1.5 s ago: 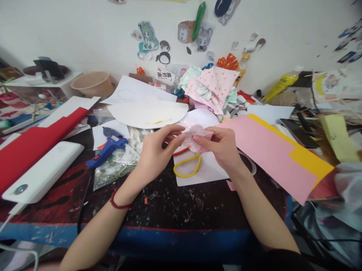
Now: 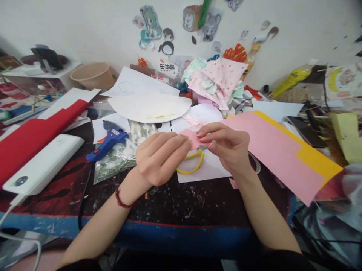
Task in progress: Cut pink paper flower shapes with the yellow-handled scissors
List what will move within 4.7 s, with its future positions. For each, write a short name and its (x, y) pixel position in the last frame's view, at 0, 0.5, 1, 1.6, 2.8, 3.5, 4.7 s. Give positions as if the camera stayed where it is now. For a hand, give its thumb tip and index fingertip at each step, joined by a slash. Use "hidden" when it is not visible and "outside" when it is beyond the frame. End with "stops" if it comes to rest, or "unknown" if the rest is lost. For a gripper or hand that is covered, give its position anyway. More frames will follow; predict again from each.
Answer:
pink paper piece with floral fabric flower: (191, 139) (196, 142) (195, 141) (197, 143) (192, 143) (191, 145) (191, 147)
left hand: (184, 150)/(193, 148) (186, 164)/(193, 170) (186, 163)/(188, 164) (195, 144)/(194, 142) (184, 136)/(187, 129) (183, 135)/(185, 130) (187, 137)/(189, 132)
right hand: (203, 146)/(203, 140) (214, 163)/(213, 134) (205, 156)/(207, 144) (203, 145)/(205, 143) (197, 146)/(200, 143) (202, 144)/(200, 142) (195, 145)/(196, 147)

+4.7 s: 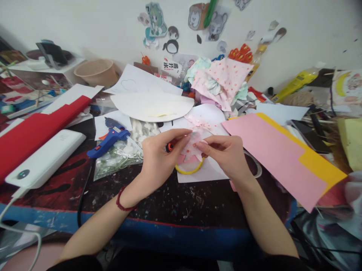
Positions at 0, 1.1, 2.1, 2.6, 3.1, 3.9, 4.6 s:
pink paper piece with floral fabric flower: (192, 148) (198, 140) (201, 137) (205, 137) (207, 138) (211, 137) (208, 140)
left hand: (188, 137)/(191, 132) (197, 144)/(194, 147) (197, 144)/(192, 147) (198, 143)/(194, 148) (196, 141)/(195, 147) (199, 144)/(197, 147) (204, 154)/(199, 146)
right hand: (196, 145)/(197, 147) (203, 139)/(203, 141) (199, 142)/(201, 141) (197, 146)/(200, 148) (198, 147)/(203, 153) (200, 146)/(203, 150) (200, 147)/(206, 154)

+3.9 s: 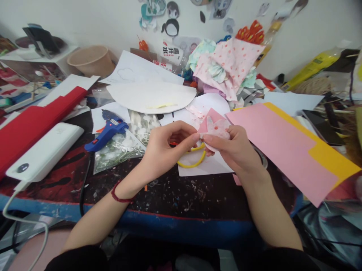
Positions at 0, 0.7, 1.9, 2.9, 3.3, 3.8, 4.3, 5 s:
pink paper piece with floral fabric flower: (214, 128) (212, 131) (212, 132) (198, 128) (197, 128) (197, 128) (201, 124) (210, 132)
left hand: (202, 136)/(199, 139) (206, 147)/(201, 138) (200, 137)/(196, 141) (189, 127)/(185, 129) (190, 126)/(186, 128) (189, 125)/(184, 129) (187, 120)/(189, 136) (202, 141)/(196, 147)
right hand: (202, 138)/(205, 143) (202, 140)/(208, 146) (199, 141)/(210, 150) (209, 134)/(207, 138) (208, 133)/(208, 137) (208, 134)/(207, 136) (213, 129)/(212, 133) (199, 145)/(205, 147)

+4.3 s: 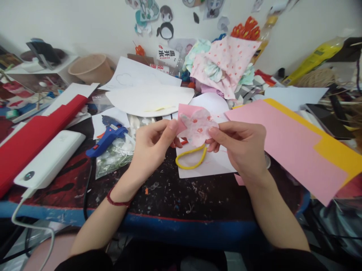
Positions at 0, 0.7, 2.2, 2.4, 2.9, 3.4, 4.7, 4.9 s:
pink paper piece with floral fabric flower: (196, 126) (207, 133) (212, 132) (211, 133) (216, 133) (212, 136) (206, 128) (204, 134)
left hand: (181, 122)/(185, 138) (198, 142)/(193, 149) (200, 150)/(200, 142) (199, 150)/(198, 144) (202, 151)/(198, 145) (203, 156)/(203, 153) (196, 138)/(191, 140) (197, 136)/(194, 135)
right hand: (209, 130)/(209, 134) (196, 146)/(202, 149) (200, 143)/(207, 149) (199, 144)/(206, 151) (198, 144)/(206, 151) (200, 150)/(211, 159) (199, 140)/(203, 143) (197, 146)/(203, 149)

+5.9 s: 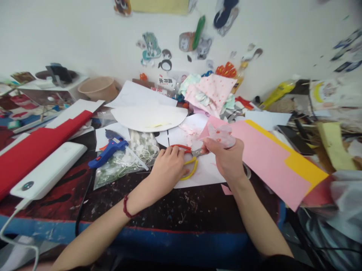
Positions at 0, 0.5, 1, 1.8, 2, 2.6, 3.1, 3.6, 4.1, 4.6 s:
scissors with yellow and red handles: (195, 153) (196, 98) hidden hidden outside outside outside (223, 4) (223, 7) hidden
pink paper piece with floral fabric flower: (218, 133) outside hidden (264, 29) (252, 63) (269, 24) (236, 55) (216, 79) (209, 85) (235, 45)
left hand: (187, 165)/(183, 155) (192, 126)/(186, 128) unknown
right hand: (203, 139)/(206, 144) (298, 30)/(286, 52) (252, 8)/(254, 22) (261, 36)/(255, 59) (239, 65)/(238, 73) (247, 25)/(250, 61) (227, 51)/(232, 64) (218, 64)/(219, 68) (214, 68)/(214, 69) (256, 17)/(255, 40)

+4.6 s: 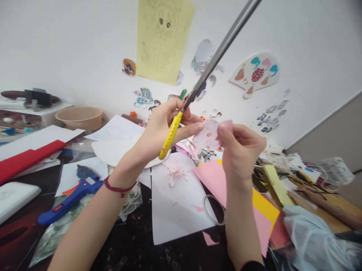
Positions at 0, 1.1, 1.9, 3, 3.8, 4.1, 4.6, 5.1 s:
scissors with yellow and red handles: (191, 97) (180, 93) (192, 99) (213, 120) (216, 130) (216, 131) (219, 133) (218, 134)
pink paper piece with floral fabric flower: (211, 135) (220, 128) (219, 129) (232, 134) (235, 131) (235, 131) (235, 134) (235, 135)
left hand: (207, 130)/(188, 120) (213, 117)/(190, 121) (214, 131)/(192, 124) (214, 144)/(193, 116) (214, 147)/(194, 128) (214, 146)/(193, 132) (216, 148)/(192, 137) (215, 148)/(191, 140)
right hand: (219, 125)/(220, 132) (219, 126)/(220, 139) (223, 124)/(223, 134) (242, 127)/(246, 132) (242, 133)/(250, 132) (240, 135)/(248, 134) (242, 136)/(250, 137) (242, 137)/(250, 138)

